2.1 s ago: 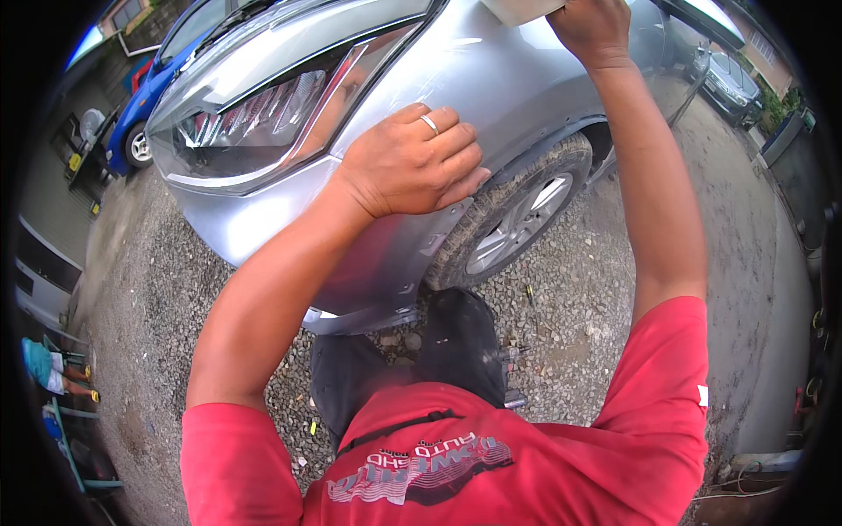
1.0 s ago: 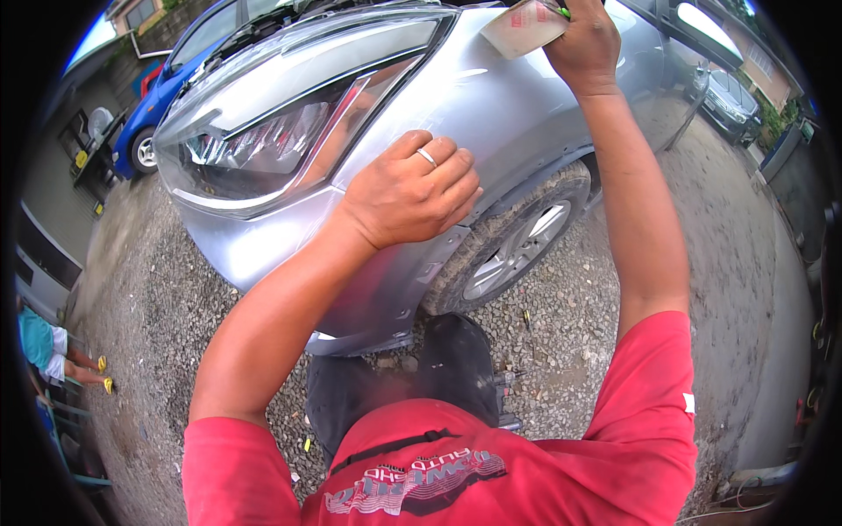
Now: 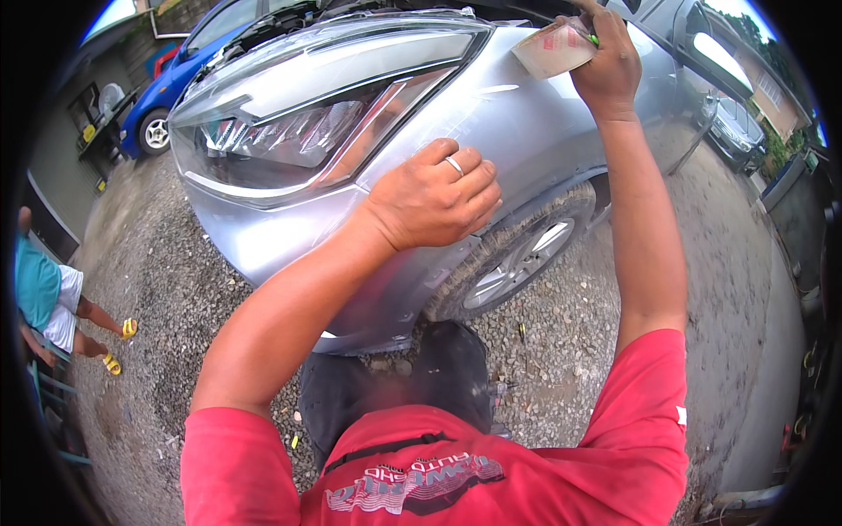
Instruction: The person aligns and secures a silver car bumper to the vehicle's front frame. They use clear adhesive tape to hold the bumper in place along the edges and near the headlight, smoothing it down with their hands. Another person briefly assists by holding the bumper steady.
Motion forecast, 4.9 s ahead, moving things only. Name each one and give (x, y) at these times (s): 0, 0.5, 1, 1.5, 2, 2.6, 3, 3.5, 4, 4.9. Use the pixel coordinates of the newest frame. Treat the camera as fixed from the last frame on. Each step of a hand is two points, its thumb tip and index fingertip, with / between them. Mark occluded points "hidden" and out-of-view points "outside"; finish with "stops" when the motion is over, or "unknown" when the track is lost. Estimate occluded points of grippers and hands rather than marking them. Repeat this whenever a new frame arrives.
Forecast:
left hand: (486, 201)/(480, 188) (487, 204)/(478, 194) (490, 208)/(479, 198) (482, 207)/(478, 180) (463, 217)/(462, 190) (465, 198)/(465, 161) (464, 199)/(463, 164) (467, 202)/(462, 170) stops

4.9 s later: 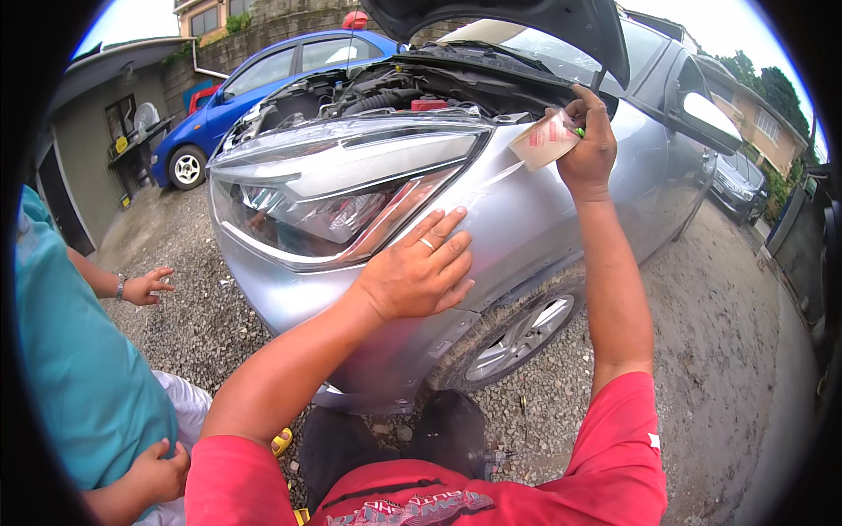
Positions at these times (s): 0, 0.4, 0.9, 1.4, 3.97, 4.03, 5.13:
roll of clear tape: (545, 141) (529, 128) (532, 127) (536, 128) (551, 125) (551, 130) (517, 240)
green utility knife: (576, 131) (544, 124) (541, 119) (554, 119) (750, 485) stops
right hand: (545, 113)/(572, 87) (548, 105)/(545, 68) (547, 106)/(554, 85) (550, 107)/(559, 90) (591, 205)/(605, 190) (621, 198)/(633, 189) (525, 206)/(503, 214)

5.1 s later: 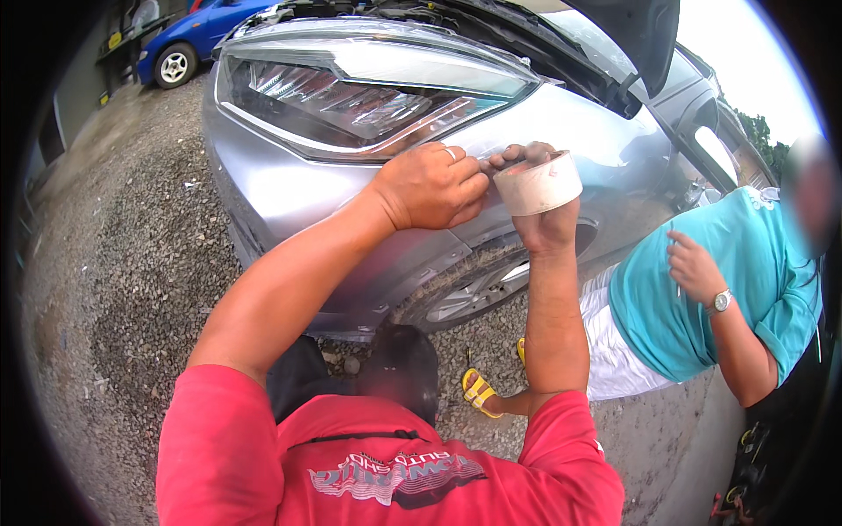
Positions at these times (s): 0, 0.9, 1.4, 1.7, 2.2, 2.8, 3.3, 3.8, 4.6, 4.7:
roll of clear tape: (538, 184) (488, 204) (472, 234) (480, 263) (405, 278) (480, 270) (520, 196) (442, 192) (419, 166) (417, 162)
left hand: (474, 201)/(466, 187) (395, 235)/(398, 175) (407, 248)/(423, 228) (425, 255)/(431, 253) (378, 270)/(386, 256) (395, 286)/(393, 287) (377, 307)/(374, 308) (370, 288)/(370, 290) (414, 324)/(415, 306) (419, 319)/(430, 301)
right hand: (553, 156)/(533, 157) (516, 184)/(495, 179) (483, 214)/(483, 206) (485, 244)/(487, 234) (439, 311)/(444, 278) (489, 258)/(482, 252) (537, 172)/(550, 169) (458, 171)/(432, 157) (430, 144)/(412, 132) (432, 137)/(400, 127)

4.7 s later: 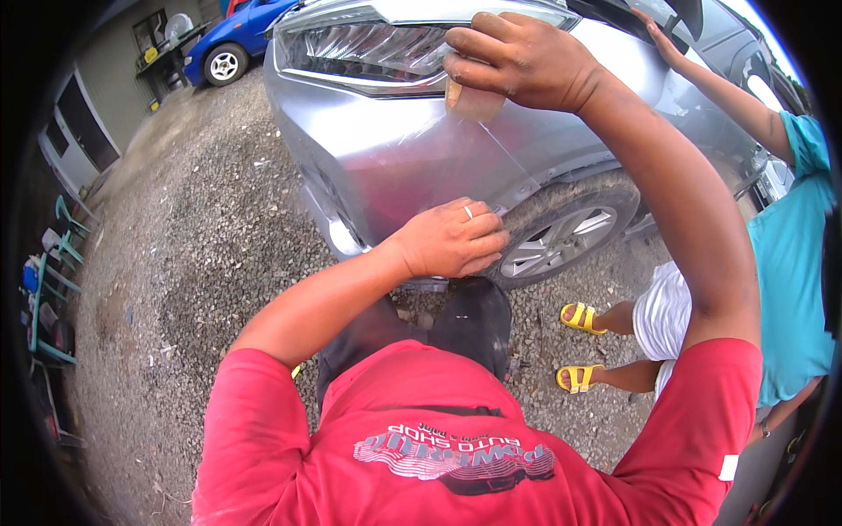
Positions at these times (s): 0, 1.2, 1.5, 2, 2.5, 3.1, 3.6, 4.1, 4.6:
roll of clear tape: (474, 92) hidden hidden outside outside outside outside outside outside
left hand: (490, 256)/(500, 236) (533, 166)/(532, 140) (537, 169)/(542, 139) (554, 157)/(556, 117) (560, 153)/(561, 115) stops
right hand: (485, 71)/(452, 61) outside outside outside outside outside (538, 3)/outside (597, 42)/(581, 39) outside

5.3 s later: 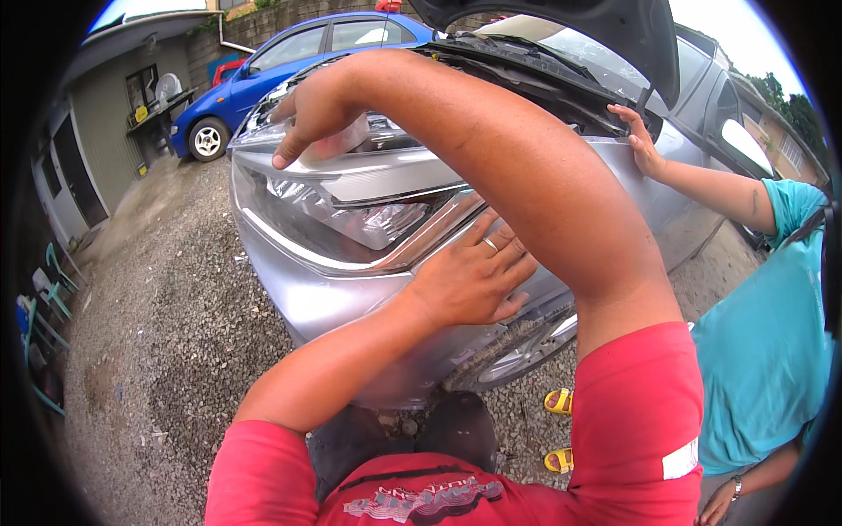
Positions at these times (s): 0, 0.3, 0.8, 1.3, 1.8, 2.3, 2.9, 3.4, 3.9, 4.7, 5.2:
left hand: (522, 296)/(524, 262) (523, 296)/(528, 259) (522, 297)/(533, 256) (524, 297)/(530, 258) (514, 304)/(515, 289) (369, 338)/(365, 304) (357, 329)/(303, 273) (273, 261)/(218, 210) (261, 108)/(250, 88) (260, 120)/(267, 98) (232, 188)/(227, 155)
right hand: (280, 176)/(278, 114) (308, 127)/(313, 56) (444, 204)/(471, 109) (476, 158)/(472, 115) (523, 250)/(532, 215) (432, 344)/(430, 292) (423, 340)/(430, 282) (427, 337)/(438, 282) (408, 342)/(422, 283) (399, 367)/(414, 307) (387, 358)/(404, 306)

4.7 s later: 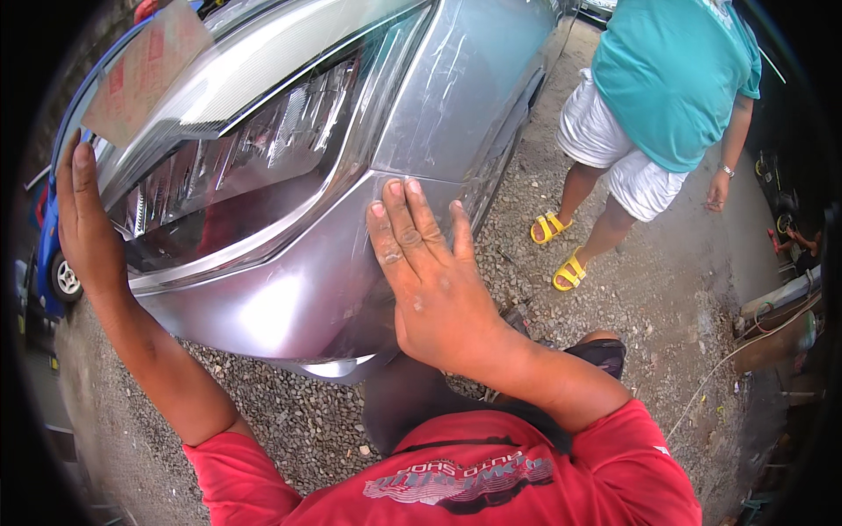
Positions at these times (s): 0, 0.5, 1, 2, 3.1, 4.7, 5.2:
left hand: (78, 147)/(77, 130) (84, 240)/(60, 211) (344, 251)/(345, 187) (354, 272)/(363, 190) (342, 276)/(345, 180) unknown
right hand: (409, 282)/(380, 204) (391, 282)/(368, 211) (387, 282)/(362, 214) (373, 292)/(373, 215) (386, 273)/(384, 196) (509, 295)/(512, 290) (456, 331)/(452, 325)

